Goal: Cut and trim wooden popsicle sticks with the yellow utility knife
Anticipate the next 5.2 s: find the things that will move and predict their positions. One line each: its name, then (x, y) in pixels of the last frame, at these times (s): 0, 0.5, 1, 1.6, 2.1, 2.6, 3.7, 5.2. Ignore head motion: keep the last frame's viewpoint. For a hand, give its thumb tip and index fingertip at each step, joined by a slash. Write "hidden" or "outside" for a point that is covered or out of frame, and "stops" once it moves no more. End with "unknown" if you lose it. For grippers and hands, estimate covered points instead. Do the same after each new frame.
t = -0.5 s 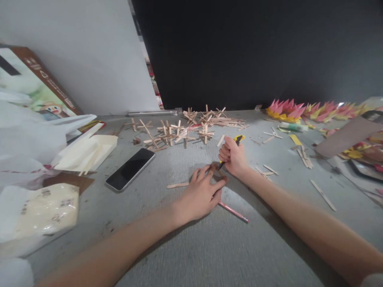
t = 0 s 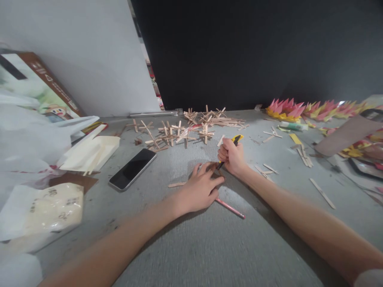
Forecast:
yellow and black utility knife: (230, 150) (232, 151) (231, 153) (230, 154) (241, 142) (233, 153) (219, 166) (226, 155)
wooden popsicle stick: (215, 175) hidden hidden hidden (217, 177) (207, 172) (202, 162) (192, 148)
left hand: (216, 188)/(225, 183) (228, 190)/(226, 178) (224, 190)/(225, 179) (223, 192)/(219, 191) (215, 180)/(210, 179) (192, 177)/(202, 177) (206, 164)/(206, 170) (194, 154)/(199, 160)
right hand: (221, 139)/(230, 151) (222, 141)/(233, 153) (222, 143)/(232, 155) (221, 143)/(230, 155) (236, 126)/(242, 141) (217, 147)/(226, 157) (208, 163)/(207, 163) (218, 152)/(217, 153)

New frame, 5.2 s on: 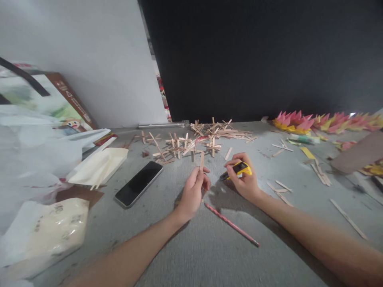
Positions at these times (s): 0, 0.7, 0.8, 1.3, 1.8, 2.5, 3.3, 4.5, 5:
yellow and black utility knife: (238, 170) (236, 197) (237, 196) (242, 192) (239, 203) (237, 204) (241, 198) (243, 190) (226, 167)
wooden popsicle stick: (202, 162) (207, 165) (207, 165) (210, 166) (211, 169) (212, 170) (211, 167) (206, 165) (200, 162)
left hand: (204, 169)/(208, 174) (209, 173)/(209, 169) (208, 173)/(209, 173) (210, 173)/(209, 186) (211, 176)/(210, 188) (212, 177)/(210, 189) (212, 175)/(212, 187) (208, 171)/(208, 182) (203, 166)/(203, 179)
right hand: (229, 166)/(227, 167) (218, 184)/(217, 176) (218, 185)/(217, 176) (225, 180)/(221, 172) (220, 187)/(220, 182) (219, 188)/(218, 182) (220, 181)/(219, 179) (222, 176)/(219, 172) (228, 162)/(224, 152)

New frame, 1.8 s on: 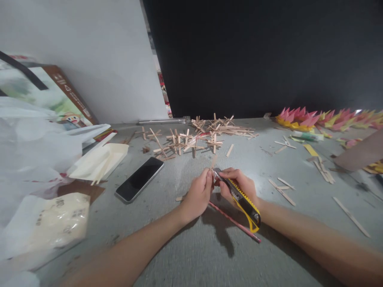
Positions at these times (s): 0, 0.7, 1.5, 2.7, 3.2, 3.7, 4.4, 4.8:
yellow and black utility knife: (241, 199) (239, 200) (242, 194) (245, 187) (227, 164) (227, 162) (227, 165) (224, 170)
wooden popsicle stick: (212, 165) (213, 166) (212, 163) (207, 161) (201, 158) stops
short wooden popsicle stick: (230, 150) (230, 150) (230, 150) (230, 150) (230, 150) (229, 154) (220, 160) (215, 164)
left hand: (213, 172)/(212, 185) (213, 174)/(211, 185) (213, 171)/(213, 183) (209, 167)/(210, 178) (204, 163)/(204, 175) (204, 163)/(204, 175) (204, 163)/(205, 174) (204, 163)/(207, 173)
right hand: (221, 183)/(221, 178) (220, 185)/(219, 178) (222, 178)/(221, 175) (224, 173)/(220, 169) (229, 159)/(225, 149) (230, 162)/(227, 156) (230, 166)/(227, 164) (228, 166)/(223, 165)

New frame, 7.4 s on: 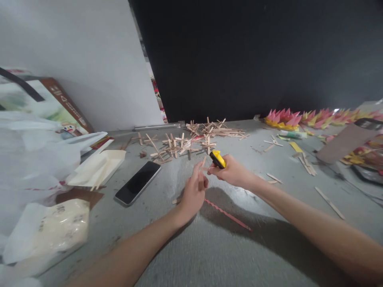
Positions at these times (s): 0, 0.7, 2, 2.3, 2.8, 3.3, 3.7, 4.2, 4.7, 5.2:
yellow and black utility knife: (218, 159) (216, 165) (219, 160) (218, 161) (217, 162) (215, 165) (224, 160) (237, 149) (250, 157) (237, 186)
wooden popsicle stick: (203, 163) (201, 164) (205, 167) (205, 167) (204, 167) (204, 169) (214, 168) (209, 166) (203, 164) (209, 168)
short wooden popsicle stick: (206, 169) (204, 169) (208, 170) (208, 170) (207, 170) (207, 170) (217, 175) (221, 163) (228, 161) (228, 161)
left hand: (202, 173)/(205, 164) (203, 173)/(204, 164) (205, 173)/(207, 164) (205, 174)/(208, 165) (205, 172)/(208, 166) (206, 174)/(209, 170) (213, 183)/(212, 168) unknown
right hand: (210, 171)/(217, 176) (208, 172)/(214, 176) (211, 173)/(218, 176) (210, 173)/(218, 176) (210, 172)/(217, 177) (212, 174)/(219, 179) (218, 178)/(225, 179) (225, 167)/(228, 169) (230, 149)/(224, 153) (221, 176)/(215, 169)

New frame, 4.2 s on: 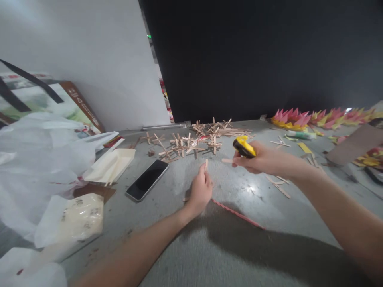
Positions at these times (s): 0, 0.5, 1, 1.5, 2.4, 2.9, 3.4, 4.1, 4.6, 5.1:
yellow and black utility knife: (244, 147) (257, 156) (243, 184) (246, 187) (244, 190) (243, 190) (243, 189) (236, 189) (240, 186) (237, 198)
right hand: (232, 165)/(235, 168) (237, 148)/(230, 152) (228, 174)/(222, 167) (229, 176)/(223, 170) (229, 177)/(223, 173) (228, 177)/(224, 173) (227, 176)/(224, 174) (223, 179)/(218, 171) (224, 174)/(220, 171) (222, 185)/(215, 175)

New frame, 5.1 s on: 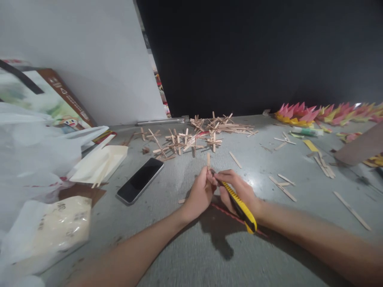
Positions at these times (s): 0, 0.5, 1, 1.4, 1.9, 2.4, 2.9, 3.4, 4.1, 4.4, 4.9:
yellow and black utility knife: (239, 205) (251, 190) (249, 189) (246, 189) (248, 182) (250, 173) (236, 192) (234, 187) (231, 184) (229, 185) (228, 188)
wooden popsicle stick: (209, 163) (212, 162) (213, 164) (214, 163) (214, 163) (216, 165) (218, 165) (217, 175) stops
left hand: (215, 173)/(213, 180) (214, 173)/(215, 182) (214, 177)/(217, 181) (214, 178)/(217, 181) (218, 172)/(214, 182) (218, 171)/(215, 180) (221, 176)/(221, 181) (221, 176)/(222, 183) stops
right hand: (222, 188)/(214, 178) (236, 176)/(225, 168) (229, 175)/(224, 172) (227, 177)/(221, 173) (228, 172)/(222, 171) (230, 168)/(223, 168) (225, 175)/(215, 169) (222, 175)/(215, 173) (221, 174)/(220, 175) (222, 174)/(220, 176) (222, 177)/(220, 176)

